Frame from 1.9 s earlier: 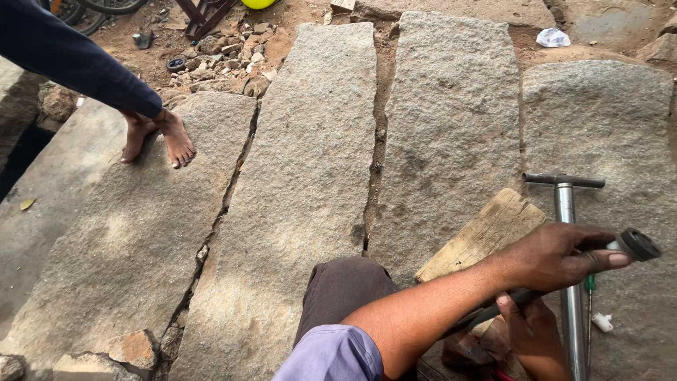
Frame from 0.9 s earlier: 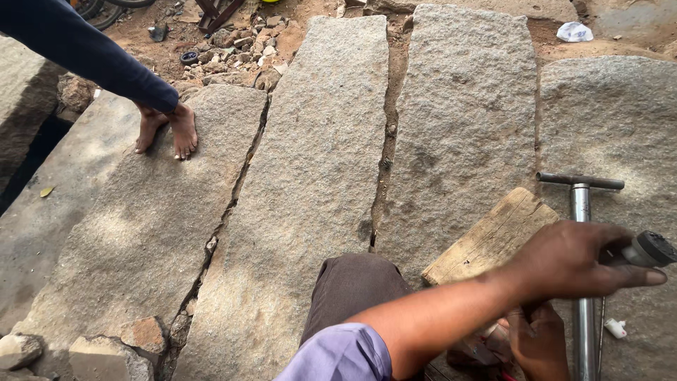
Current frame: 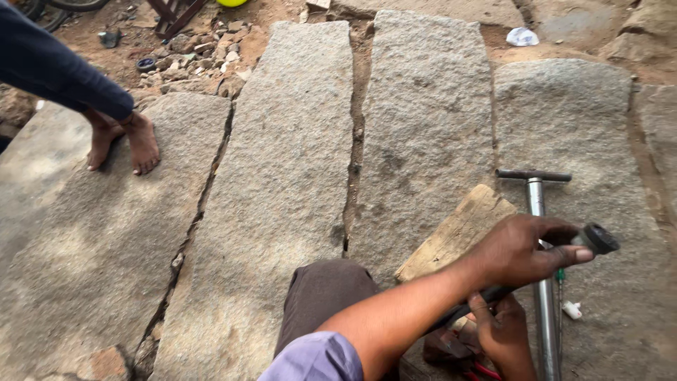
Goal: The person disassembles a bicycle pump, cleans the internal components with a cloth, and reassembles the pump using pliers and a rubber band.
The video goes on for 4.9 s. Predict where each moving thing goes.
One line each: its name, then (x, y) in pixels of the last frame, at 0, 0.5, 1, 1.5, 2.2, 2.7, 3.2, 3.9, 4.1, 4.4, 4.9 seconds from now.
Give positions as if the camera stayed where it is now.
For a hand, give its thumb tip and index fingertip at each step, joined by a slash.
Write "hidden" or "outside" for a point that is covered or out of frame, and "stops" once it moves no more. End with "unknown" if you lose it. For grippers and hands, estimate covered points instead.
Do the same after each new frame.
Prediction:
dark pump tube with teal hose and wire foot stand: (481, 297) (476, 304) (465, 300) (471, 292) (476, 288) (475, 285) (474, 278) (495, 263) (493, 263) (485, 271) (485, 262)
black and grey piston cap: (596, 239) (578, 241) (573, 238) (576, 234) (574, 234) (575, 225) (510, 203) (508, 214) (508, 217) (512, 229) (503, 236)
yellow plastic ring cap: hidden hidden outside outside outside outside outside outside outside (597, 328) (577, 203)
left hand: (590, 259)/(572, 239) (577, 265)/(561, 246) (578, 266)/(550, 244) (575, 253)/(560, 183) (564, 252)/(581, 196) (577, 248)/(584, 191) (528, 223)/(530, 195) (532, 244)/(525, 230) (530, 246)/(526, 227) (538, 255)/(526, 237) (522, 267)/(515, 247)
right hand: (472, 295)/(478, 285) (459, 298)/(460, 289) (453, 294)/(458, 284) (452, 289)/(455, 286) (450, 288)/(452, 286) (446, 288)/(450, 285) (458, 278)/(462, 275) (567, 367)/(599, 376) outside (594, 326)/(603, 330) (590, 219)/(592, 210)

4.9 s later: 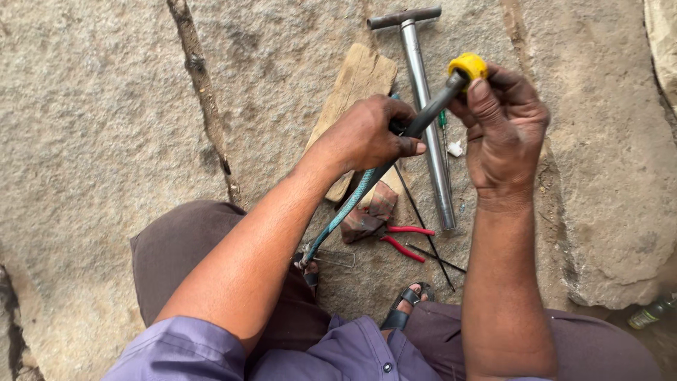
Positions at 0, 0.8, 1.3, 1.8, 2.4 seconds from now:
dark pump tube with teal hose and wire foot stand: (386, 161) (402, 167) (404, 175) stops
black and grey piston cap: (398, 126) (381, 121) (373, 119) (380, 117) (390, 114)
yellow plastic ring cap: (468, 70) (386, 180) (323, 239) (332, 237) (333, 239)
left hand: (422, 155)/(412, 133) (371, 168)/(370, 141) (371, 142)/(370, 128) (380, 130)/(373, 126) (397, 133)/(386, 125)
right hand: (482, 85)/(483, 71) (406, 165)/(410, 145) (387, 192)/(386, 177) (383, 189)/(383, 179) (378, 191)/(379, 181)

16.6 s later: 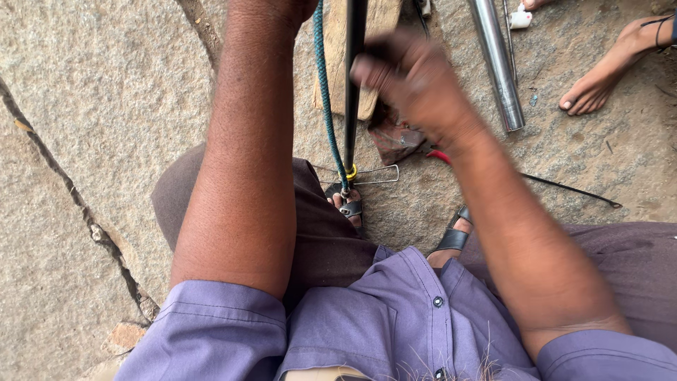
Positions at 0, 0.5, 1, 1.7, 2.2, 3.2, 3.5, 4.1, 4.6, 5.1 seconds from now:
dark pump tube with teal hose and wire foot stand: hidden hidden (423, 62) (463, 37) (494, 12) (545, 22) (523, 14) (370, 15) (364, 12) (364, 12)
yellow plastic ring cap: hidden hidden (355, 174) (355, 149) (355, 143) (376, 150) (365, 150) (340, 165) stops
reddish-brown checked cloth: (396, 138) (396, 138) (396, 138) (396, 138) (396, 138) (396, 138) (396, 138) (396, 138) (396, 138) (404, 122)

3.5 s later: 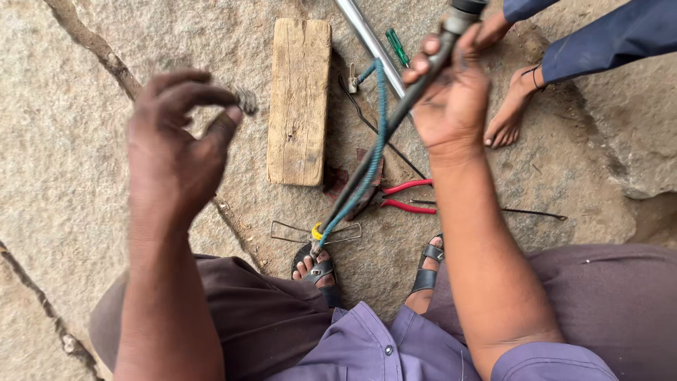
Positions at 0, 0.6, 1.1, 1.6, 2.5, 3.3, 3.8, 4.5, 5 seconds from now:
dark pump tube with teal hose and wire foot stand: (394, 125) (301, 124) stops
yellow plastic ring cap: (319, 232) (308, 243) (311, 239) stops
reddish-brown checked cloth: (354, 190) (354, 190) (354, 190) (364, 191) (350, 176) (334, 154) (332, 153) (333, 156) (329, 158)
small metal spring: (244, 102) (222, 57) (219, 95) (217, 119) hidden (303, 119) (316, 116) (331, 126) (330, 127)
left hand: (236, 106)/(232, 101) (210, 54)/(188, 49) (199, 58)/(198, 65) (213, 126)/(211, 121) (240, 154)/(235, 146) (296, 120)/(293, 117) (312, 123)/(310, 121) (327, 121)/(325, 119) (330, 125)/(331, 113)
right hand: (479, 32)/(447, 26) (310, 5)/(308, 16) (322, 63)/(325, 78) (371, 196)/(373, 182) (362, 181)/(367, 170) (328, 138)/(334, 133) (331, 132)/(329, 119) (333, 144)/(334, 132) (341, 132)/(335, 130)

